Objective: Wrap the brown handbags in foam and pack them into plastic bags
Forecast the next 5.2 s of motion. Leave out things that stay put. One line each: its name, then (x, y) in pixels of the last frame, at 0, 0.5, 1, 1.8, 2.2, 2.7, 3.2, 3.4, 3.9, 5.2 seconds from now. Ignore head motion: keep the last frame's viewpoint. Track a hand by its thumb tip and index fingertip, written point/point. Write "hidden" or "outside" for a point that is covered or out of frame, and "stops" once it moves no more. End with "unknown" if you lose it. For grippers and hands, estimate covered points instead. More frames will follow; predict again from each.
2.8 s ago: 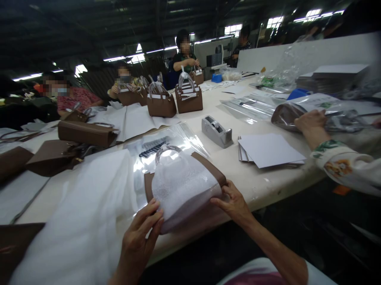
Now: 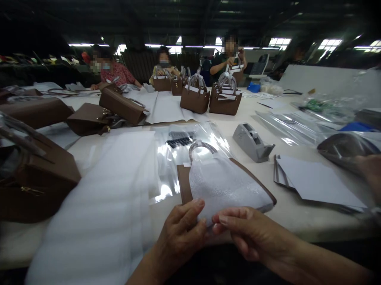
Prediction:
foam-wrapped brown handbag: (221, 190) (213, 191) (225, 195) (234, 183) (231, 189) (258, 179) (311, 159) stops
clear printed plastic bag: (185, 144) (185, 144) (185, 144) (185, 144) (185, 144) (185, 144) (191, 154) (191, 154) (189, 152) (192, 156)
piece of clear tape: (211, 224) (208, 228) (219, 234) hidden hidden hidden hidden hidden hidden hidden
left hand: (205, 230)/(205, 226) (205, 231)/(205, 229) (215, 234)/(211, 231) (214, 233)/(210, 226) unknown
right hand: (218, 218)/(214, 225) (214, 228)/(214, 235) (223, 235)/(232, 239) (224, 218)/(206, 192) (198, 146)/(197, 142) unknown

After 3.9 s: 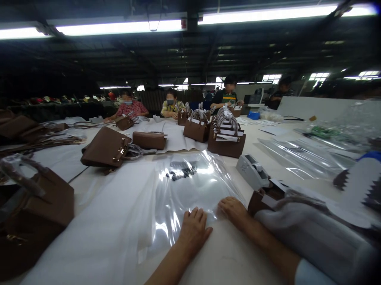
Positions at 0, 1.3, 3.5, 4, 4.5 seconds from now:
clear printed plastic bag: (190, 186) (193, 195) (197, 208) (196, 200) (199, 201)
left hand: (209, 227)/(207, 215) (197, 198)/(197, 206) unknown
right hand: (223, 208)/(220, 210) (220, 213)/(221, 218) (201, 218)/(202, 208) (193, 200)/(188, 195) (198, 183)/(196, 169)

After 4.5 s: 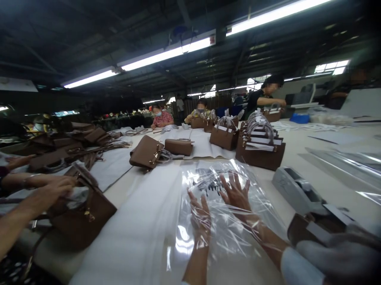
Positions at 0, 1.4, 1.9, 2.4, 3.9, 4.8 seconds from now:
foam-wrapped brown handbag: (339, 249) (339, 249) hidden hidden (270, 262) (231, 215)
clear printed plastic bag: (223, 210) (211, 206) (210, 221) (206, 212) (220, 209) (195, 195)
left hand: (219, 210)/(214, 201) (207, 200)/(210, 203) (225, 243)/(220, 250) (245, 230)/(235, 229) (190, 222)/(185, 214) unknown
right hand: (223, 191)/(221, 177) (228, 266)/(223, 258) unknown

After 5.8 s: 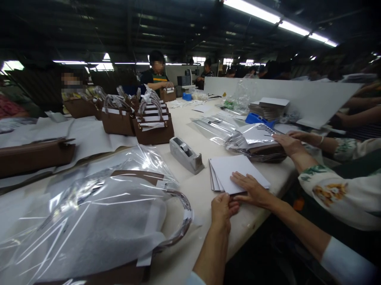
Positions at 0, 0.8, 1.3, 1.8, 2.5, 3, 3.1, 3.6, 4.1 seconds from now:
foam-wrapped brown handbag: (104, 230) (104, 230) (104, 230) (104, 230) (104, 230) (104, 230) (104, 230) (104, 230) (112, 217)
clear printed plastic bag: (83, 222) (83, 222) (83, 222) (93, 223) (96, 223) (90, 224) (89, 223) (86, 212) (87, 213)
white cardboard sheet: (238, 173) (237, 169) (223, 199) (185, 280) (104, 237) (97, 228) (96, 226) (102, 219) (102, 218)
white cardboard sheet: hidden hidden hidden (241, 185) (241, 185) (241, 185) (241, 185) (241, 185) (241, 176)
left hand: (228, 191)/(231, 195) (231, 185)/(231, 193) (221, 273)/(220, 259) outside (108, 282)/(114, 258) (124, 273)/(122, 258) (117, 271)/(120, 256) (129, 256)/(120, 239) (160, 253)/(155, 235)

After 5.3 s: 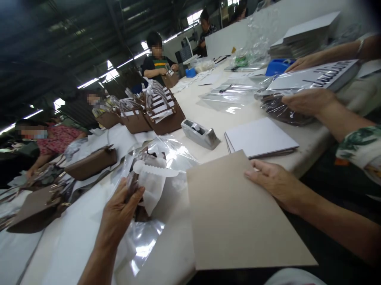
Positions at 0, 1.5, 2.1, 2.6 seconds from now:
foam-wrapped brown handbag: (149, 182) (143, 192) (130, 200) (139, 195)
clear printed plastic bag: (152, 194) (138, 197) (134, 205) (126, 177)
left hand: (141, 188)/(142, 180) (135, 190)/(134, 180) (108, 178)/(117, 178) outside

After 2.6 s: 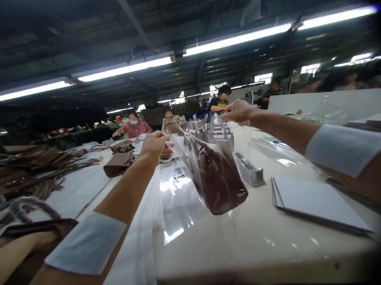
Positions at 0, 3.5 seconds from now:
foam-wrapped brown handbag: (217, 178) (231, 204)
clear printed plastic bag: (205, 166) (229, 196)
left hand: (172, 137)/(169, 139) (218, 190)/(219, 183)
right hand: (222, 116)/(226, 119) (263, 186)/(261, 181)

